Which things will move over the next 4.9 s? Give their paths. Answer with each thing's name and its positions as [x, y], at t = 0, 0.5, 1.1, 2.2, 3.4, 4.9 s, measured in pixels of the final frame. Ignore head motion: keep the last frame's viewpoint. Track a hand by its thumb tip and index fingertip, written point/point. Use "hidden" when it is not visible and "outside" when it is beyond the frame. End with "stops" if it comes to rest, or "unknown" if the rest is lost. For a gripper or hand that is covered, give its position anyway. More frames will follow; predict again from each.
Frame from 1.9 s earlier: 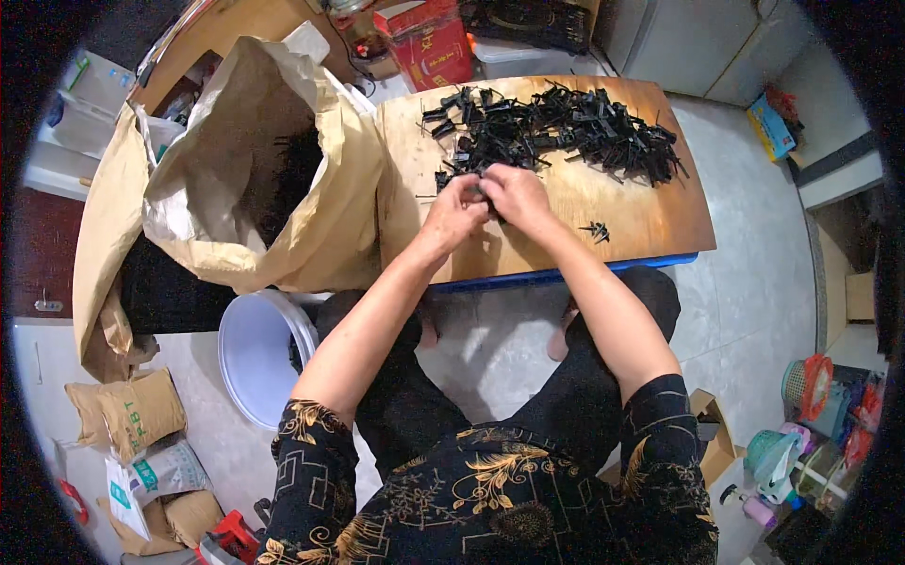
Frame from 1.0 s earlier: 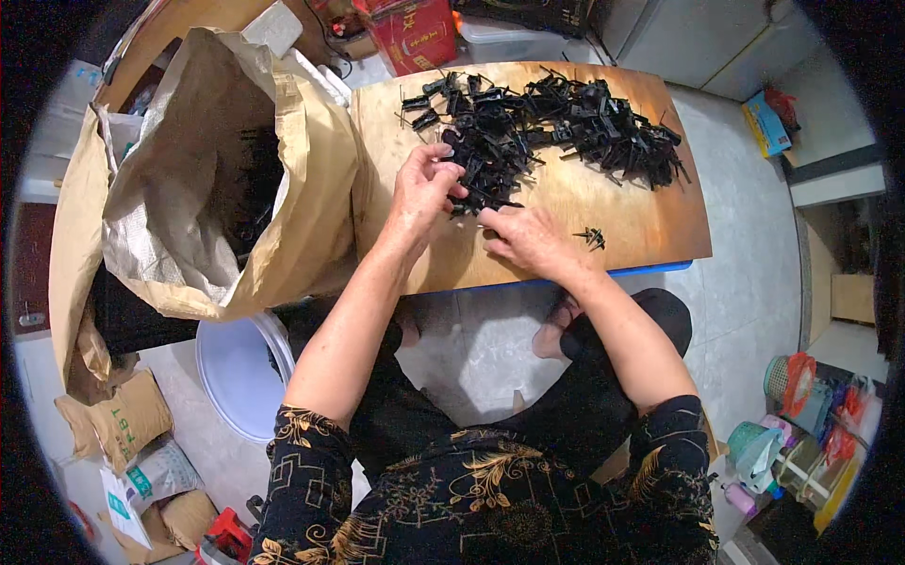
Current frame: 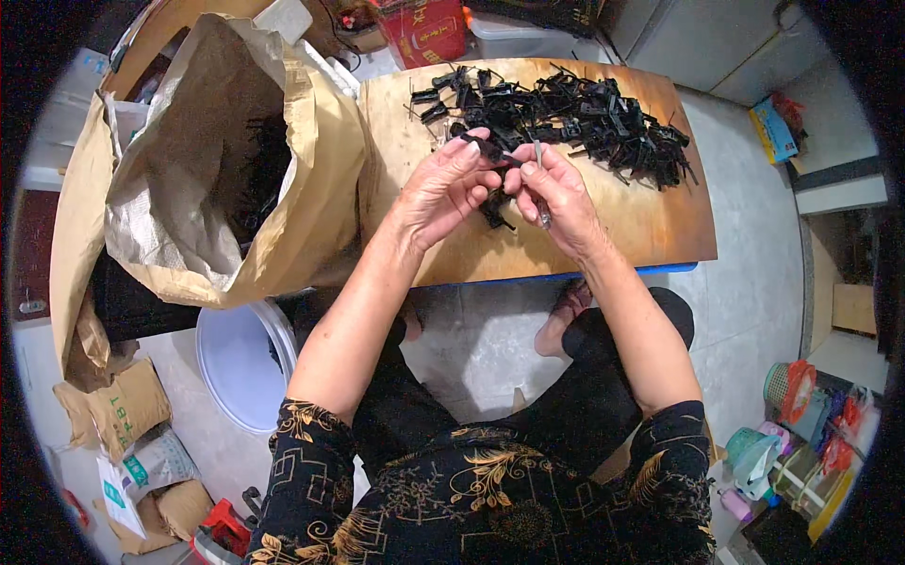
small metal blade tool: [540, 177] [517, 172] hidden [518, 166] hidden [551, 140]
black plastic part with stem: [485, 148] [471, 155] [474, 175] [464, 176] [487, 169] [443, 193]
left hand: [474, 148]/[484, 136] [475, 154]/[473, 134] [488, 187]/[483, 167] [462, 170]/[466, 144] [486, 184]/[491, 157] [439, 162]/[445, 168]
right hand: [526, 164]/[515, 157] [502, 176]/[494, 171] [492, 180]/[487, 185] [503, 172]/[495, 177] [498, 176]/[483, 174] [540, 147]/[540, 160]

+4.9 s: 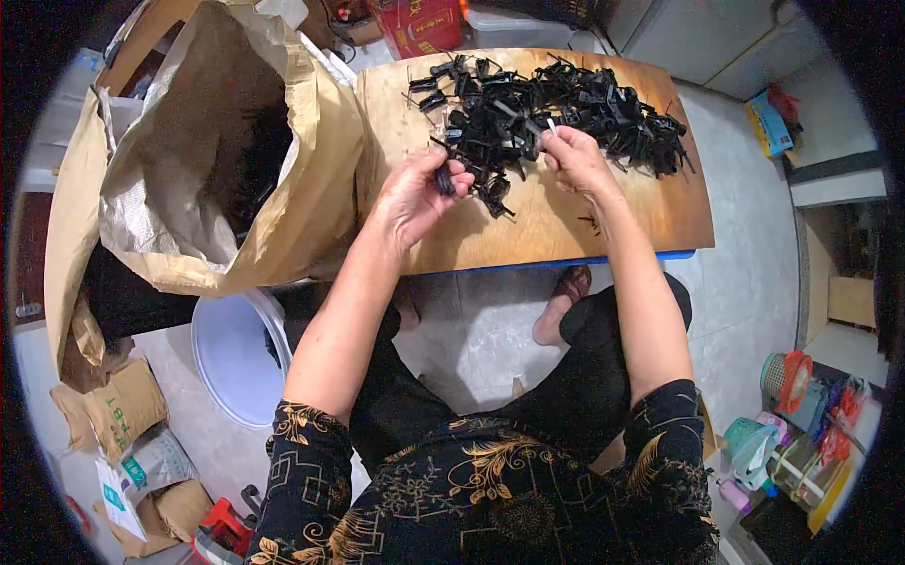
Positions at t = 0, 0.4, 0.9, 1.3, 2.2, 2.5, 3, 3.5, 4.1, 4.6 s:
small metal blade tool: [552, 127] hidden hidden hidden hidden hidden [522, 156] [520, 157] hidden hidden
black plastic part with stem: [444, 179] [467, 194] [455, 194] hidden hidden hidden hidden hidden hidden hidden
black plastic part with stem: [532, 127] [501, 146] [470, 141] [482, 150] [463, 160] [469, 152] [464, 148] [492, 173] [484, 170] [465, 173]
left hand: [440, 148]/[446, 154] [484, 137]/[494, 144] [474, 143]/[469, 126] [489, 163]/[483, 136] [468, 171]/[469, 145] [476, 167]/[469, 143] [469, 159]/[465, 136] [497, 188]/[498, 159] [495, 183]/[491, 161] [478, 187]/[472, 168]
right hand: [541, 134]/[540, 147] [519, 154]/[511, 152] [498, 171]/[490, 162] [503, 155]/[488, 149] [474, 160]/[463, 149] [481, 160]/[470, 160] [508, 166]/[502, 166] [503, 169]/[501, 175] [499, 172]/[495, 195] [478, 177]/[475, 190]

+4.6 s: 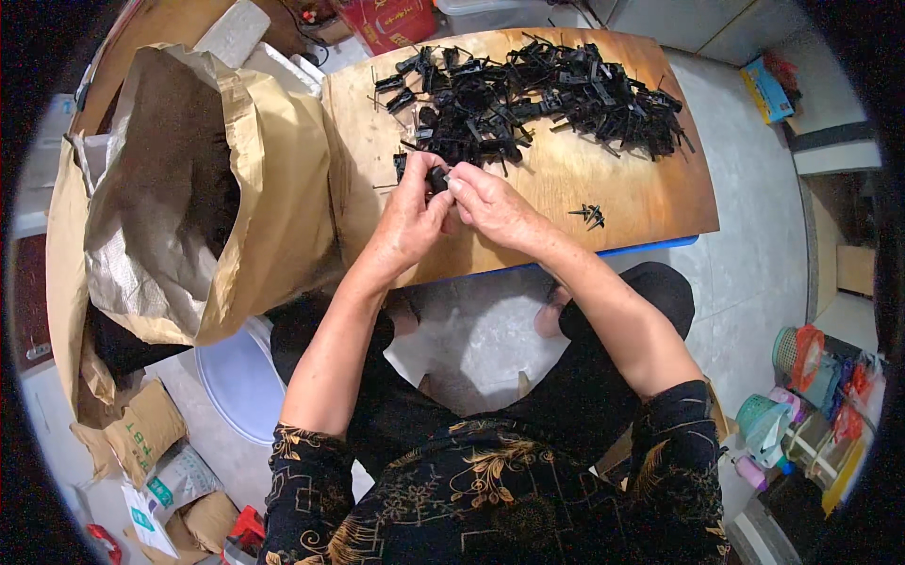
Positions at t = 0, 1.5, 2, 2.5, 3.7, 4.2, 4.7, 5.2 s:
black plastic part with stem: [437, 178] [438, 223] [432, 226] hidden [414, 227] [433, 253] hidden hidden
black plastic part with stem: hidden [468, 173] [439, 163] [441, 179] [435, 173] [456, 193] [462, 168] [463, 163]
left hand: [453, 192]/[445, 172] [452, 162]/[462, 159] [457, 170]/[437, 150] [462, 190]/[440, 168] [438, 176]/[434, 143] [470, 209]/[479, 174] [462, 187]/[461, 158] [465, 182]/[464, 154]
right hand: [452, 181]/[451, 194] [488, 173]/[487, 182] [477, 182]/[482, 186] [465, 185]/[460, 192] [475, 168]/[470, 170] [474, 188]/[466, 187] [481, 167]/[465, 180] [468, 169]/[454, 164]

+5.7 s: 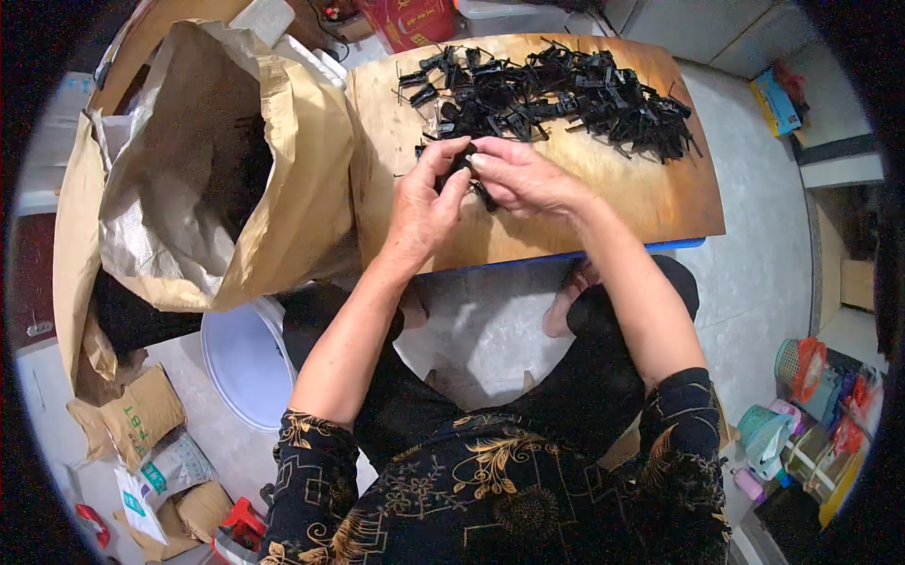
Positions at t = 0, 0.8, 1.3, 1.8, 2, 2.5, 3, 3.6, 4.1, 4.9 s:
small metal blade tool: hidden [518, 179] [509, 165] [513, 171] hidden hidden hidden [519, 160] [506, 166] hidden
black plastic part with stem: hidden [497, 182] [490, 171] [473, 157] [470, 151] [478, 170] [472, 163] [488, 188] [484, 182] [474, 161]
left hand: [463, 176]/[460, 147] [241, 347]/[232, 335] [471, 178]/[456, 158] [477, 156]/[480, 138] [483, 161]/[473, 138] [500, 186]/[485, 159] [483, 175]/[473, 152] [485, 183]/[500, 156] [496, 196]/[502, 165] [472, 175]/[480, 148]
right hand: [479, 155]/[465, 158] [509, 190]/[518, 185] [505, 177]/[510, 179] [504, 181]/[502, 179] [508, 173]/[505, 173] [497, 173]/[492, 181] [487, 167]/[487, 171] [505, 171]/[496, 168] [495, 175]/[488, 174] [484, 164]/[468, 161]

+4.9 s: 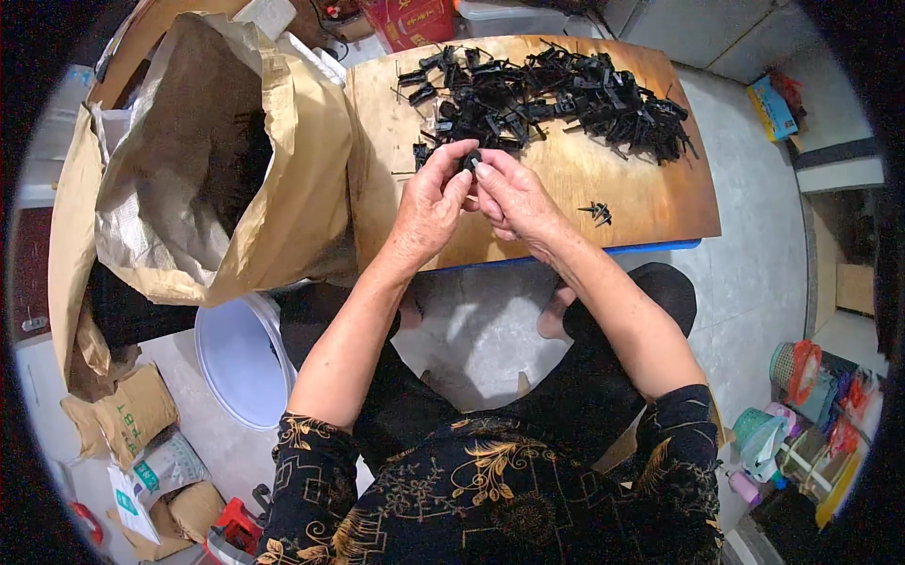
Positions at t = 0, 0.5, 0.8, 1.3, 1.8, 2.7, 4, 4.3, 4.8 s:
black plastic part with stem: [471, 160] [446, 144] [418, 157] [443, 205] [451, 232] hidden [452, 232] hidden hidden
black plastic part with stem: hidden [485, 191] [490, 190] [502, 174] [484, 214] [468, 177] [485, 197] [489, 194] [471, 169]
left hand: [469, 174]/[477, 147] [442, 158]/[447, 127] [413, 137]/[418, 127] [448, 156]/[460, 177] [464, 183]/[499, 185] [487, 194]/[477, 167] [485, 194]/[499, 167] [490, 192]/[500, 164] [472, 182]/[473, 152]
right hand: [481, 163]/[466, 160] [472, 148]/[462, 148] [499, 203]/[513, 184] [516, 190]/[519, 171] [511, 206]/[486, 182] [486, 183]/[483, 187] [498, 177]/[487, 175] [495, 175]/[486, 183] [486, 166]/[471, 174]

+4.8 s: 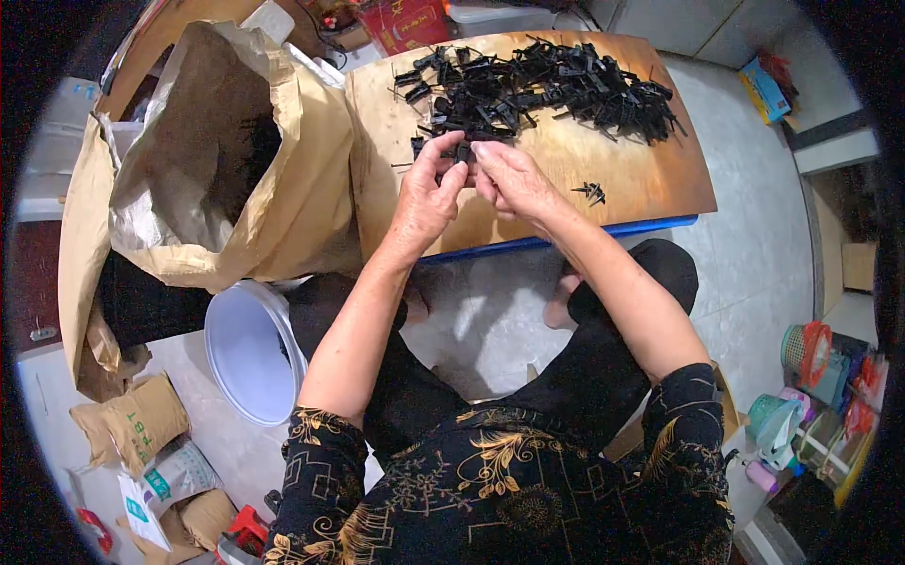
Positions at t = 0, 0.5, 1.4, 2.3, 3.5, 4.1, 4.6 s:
black plastic part with stem: [464, 153] [462, 148] [424, 166] hidden hidden hidden hidden
black plastic part with stem: hidden hidden [496, 146] [475, 157] [461, 163] [451, 160] [449, 160]
left hand: [466, 166]/[466, 139] [463, 166]/[462, 142] [422, 137]/[423, 132] [490, 168]/[471, 145] [480, 176]/[471, 157] [465, 171]/[453, 148] [451, 159]/[450, 134]
right hand: [479, 150]/[466, 160] [469, 152]/[457, 151] [528, 159]/[517, 149] [498, 146]/[497, 157] [475, 165]/[478, 180] [463, 159]/[462, 168] [485, 154]/[479, 160]

